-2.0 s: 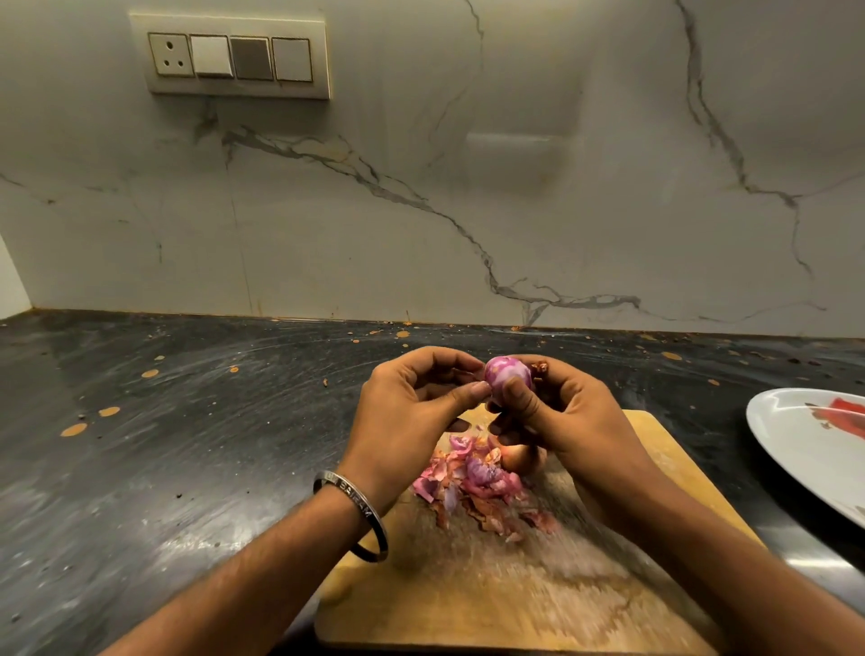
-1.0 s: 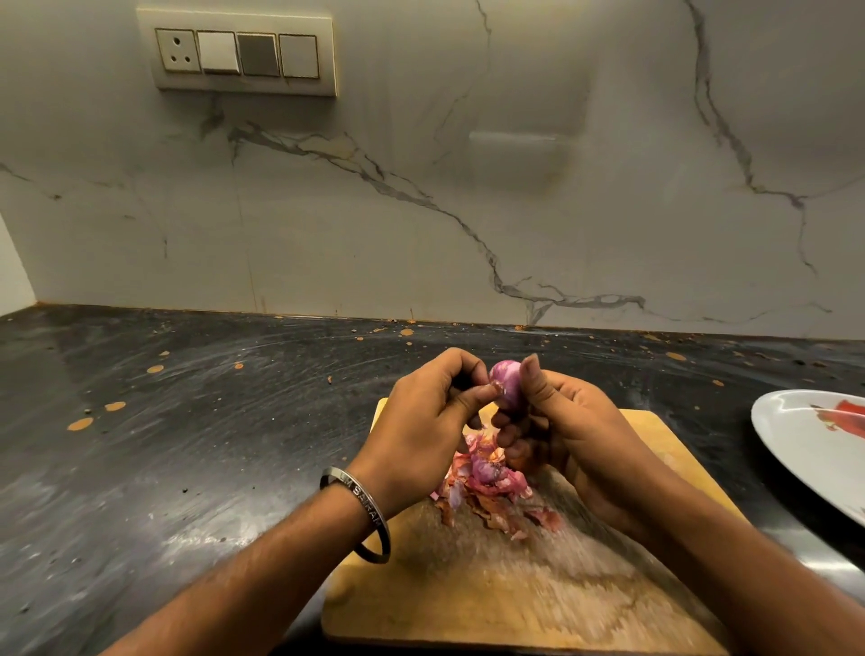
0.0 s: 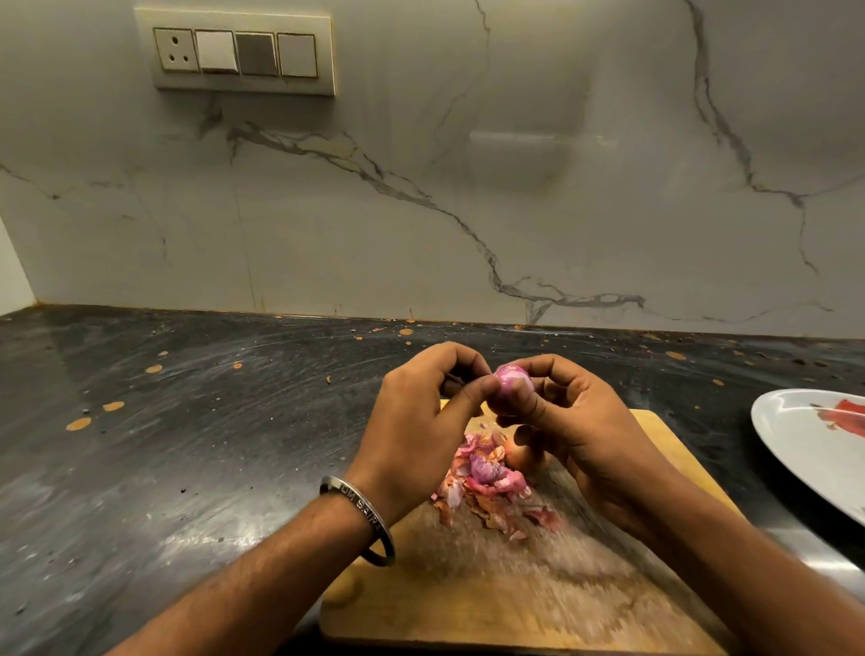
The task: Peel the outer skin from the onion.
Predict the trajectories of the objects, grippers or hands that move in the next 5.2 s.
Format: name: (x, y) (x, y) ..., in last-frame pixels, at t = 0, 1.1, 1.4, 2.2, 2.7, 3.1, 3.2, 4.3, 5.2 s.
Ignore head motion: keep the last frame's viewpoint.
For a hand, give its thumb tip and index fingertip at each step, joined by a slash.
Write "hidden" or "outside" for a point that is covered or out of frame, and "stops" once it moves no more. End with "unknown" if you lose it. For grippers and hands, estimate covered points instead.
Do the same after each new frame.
left hand: (491, 382)/(491, 381) (485, 384)/(485, 384) (483, 381)/(488, 392) (479, 380)/(486, 364) (471, 376)/(485, 370) (467, 377)/(484, 376) (468, 378)/(485, 376) (482, 378)/(491, 367) (481, 378)/(487, 385)
right hand: (510, 388)/(501, 377) (492, 423)/(506, 367) (488, 423)/(506, 367) (526, 368)/(511, 363) (486, 420)/(499, 370) (485, 423)/(500, 365) (486, 420)/(502, 362) (508, 388)/(497, 361) (497, 404)/(499, 374)

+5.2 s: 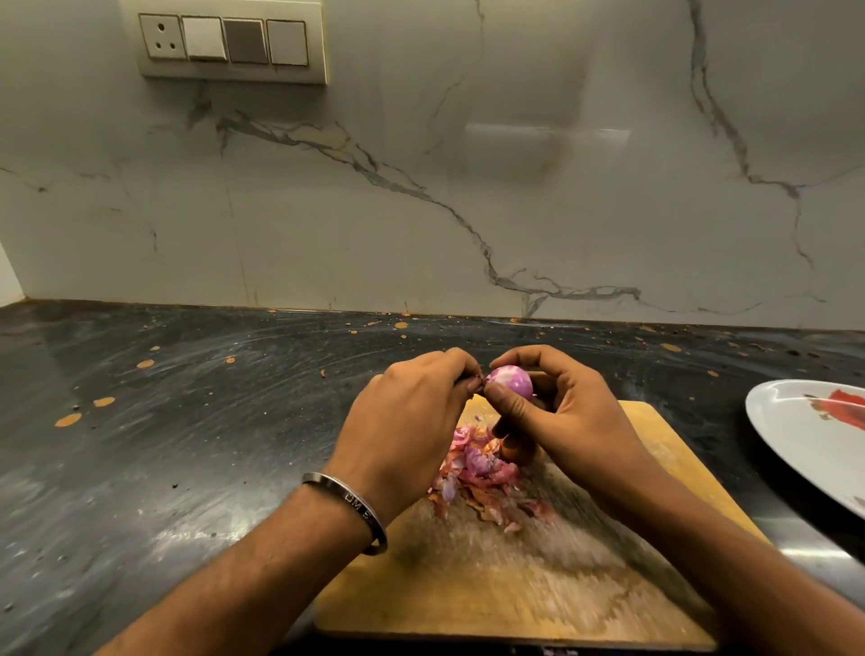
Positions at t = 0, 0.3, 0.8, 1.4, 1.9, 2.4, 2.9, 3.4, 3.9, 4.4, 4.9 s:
small purple onion: (510, 385) (511, 377) (514, 372) (514, 393) (513, 388) (525, 374) (497, 378) (491, 387) (492, 391) (489, 392) (471, 367)
left hand: (476, 370)/(482, 377) (471, 374)/(478, 393) (473, 369)/(484, 388) (485, 383)/(476, 396) (470, 381)/(477, 393) (477, 383)/(471, 410) (499, 404)/(490, 360) (489, 401)/(495, 351) (497, 421)/(502, 364) (509, 415)/(509, 371) (454, 357)/(478, 338)
right hand: (491, 396)/(493, 366) (488, 404)/(493, 356) (483, 398)/(499, 349) (483, 385)/(491, 383) (469, 389)/(480, 376) (504, 368)/(495, 355) (508, 379)/(500, 352) (533, 354)/(515, 356) (520, 378)/(514, 382) (517, 368)/(509, 389) (502, 380)/(500, 401)

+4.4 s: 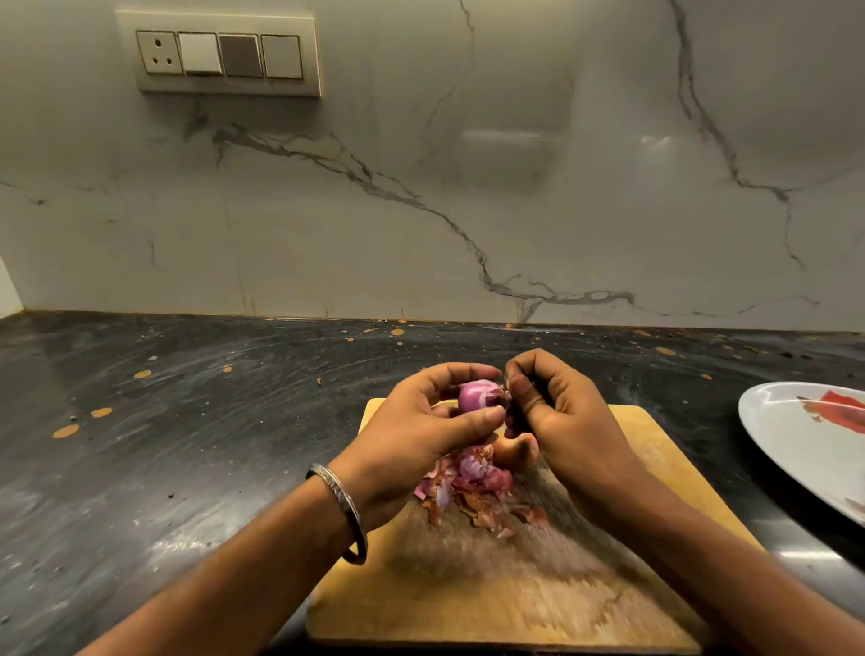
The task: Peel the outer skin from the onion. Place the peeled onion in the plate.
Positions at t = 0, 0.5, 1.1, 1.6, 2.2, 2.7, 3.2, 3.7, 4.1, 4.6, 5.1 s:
small purple onion: (481, 399) (463, 374) (473, 398) (469, 384) (476, 397) (464, 383) (445, 368) (482, 378) (609, 386) outside outside
left hand: (500, 421)/(501, 378) (446, 365)/(470, 345) (471, 391)/(492, 368) (462, 376)/(470, 363) (475, 391)/(490, 369) (460, 363)/(469, 352) (432, 351)/(454, 355) (456, 369)/(464, 360) (592, 404)/(578, 376) outside outside
right hand: (509, 374)/(500, 396) (493, 387)/(492, 407) (494, 402)/(494, 393) (495, 405)/(491, 408) (497, 392)/(498, 389) (485, 385)/(495, 417) (469, 417)/(495, 404) (481, 396)/(482, 338) (604, 405)/(602, 346) outside outside

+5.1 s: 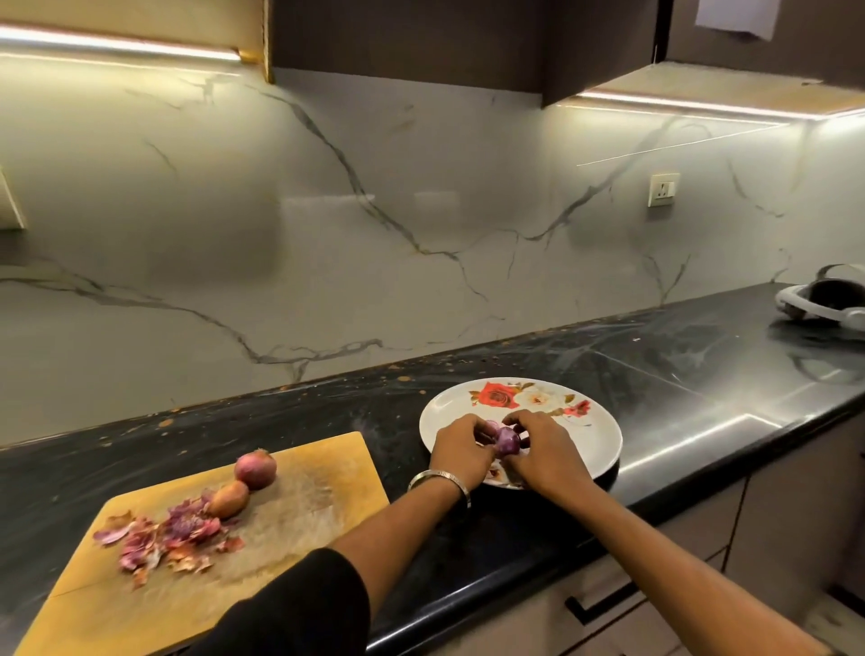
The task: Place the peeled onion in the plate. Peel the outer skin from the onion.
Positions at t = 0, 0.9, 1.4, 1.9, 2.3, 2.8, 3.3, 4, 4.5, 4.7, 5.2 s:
small orange-brown onion: (228, 499) (229, 502) (229, 504) (221, 465) (204, 460) (184, 468) (192, 471) (164, 451) (183, 467) (185, 466) (188, 474)
left hand: (497, 444)/(494, 432) (236, 471)/(238, 456) (204, 516)/(215, 488) (175, 474)/(186, 458) (179, 477)/(182, 459) (177, 477)/(192, 445) (192, 485)/(192, 453) (142, 454)/(164, 431) (167, 464)/(191, 442) (170, 467)/(192, 444) (180, 469)/(192, 450)
right hand: (501, 456)/(505, 419) (246, 484)/(242, 454) (222, 521)/(214, 487) (232, 450)/(195, 457) (205, 439)/(184, 450) (201, 469)/(189, 456) (220, 462)/(205, 471) (195, 496)/(176, 495) (197, 462)/(189, 449) (201, 456)/(194, 450) (200, 464)/(198, 460)

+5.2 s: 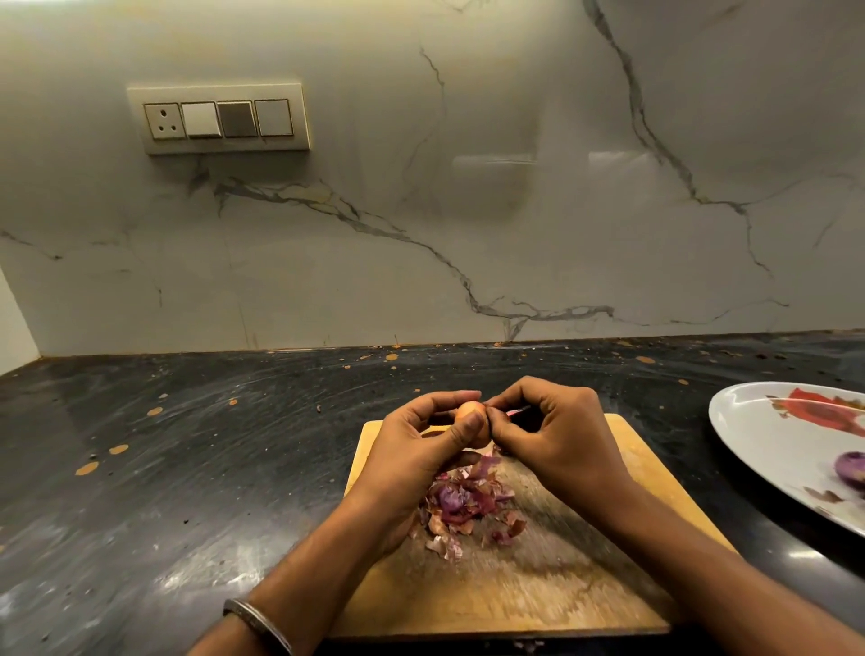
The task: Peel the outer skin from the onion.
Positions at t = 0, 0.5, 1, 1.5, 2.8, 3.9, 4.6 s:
small orange-brown onion: (472, 422) (471, 414) (464, 417) (465, 422) (465, 420) (455, 409) (468, 425)
left hand: (479, 417)/(481, 396) (466, 401)/(480, 388) (461, 409)/(471, 389) (469, 421)/(473, 395) (480, 428)/(474, 395) (448, 395)/(464, 381) (477, 415)/(476, 403)

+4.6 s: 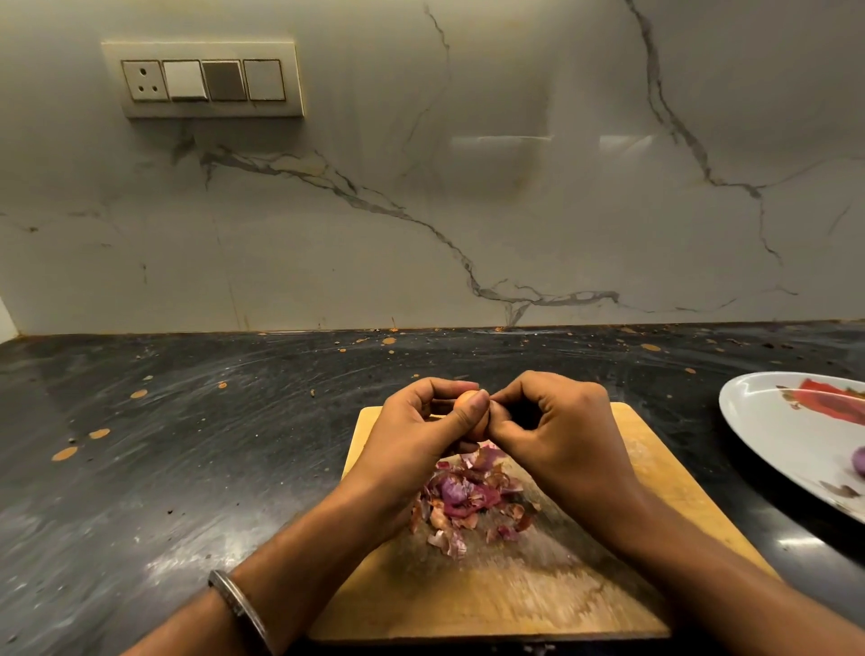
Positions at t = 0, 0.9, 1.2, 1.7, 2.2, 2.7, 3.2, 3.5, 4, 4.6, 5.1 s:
left hand: (484, 404)/(481, 391) (474, 402)/(476, 380) (465, 396)/(476, 376) (467, 398)/(477, 373) (470, 400)/(476, 378) (458, 397)/(479, 374) (465, 396)/(470, 375) (461, 393)/(469, 376) (469, 397)/(475, 383) stops
right hand: (486, 411)/(492, 411) (494, 396)/(488, 392) (503, 392)/(497, 387) (493, 391)/(482, 386) (494, 398)/(489, 398) (506, 394)/(498, 388) (496, 394)/(491, 392) (496, 391)/(485, 377) (496, 400)/(491, 404) (491, 402)/(481, 390) (491, 401)/(480, 389)

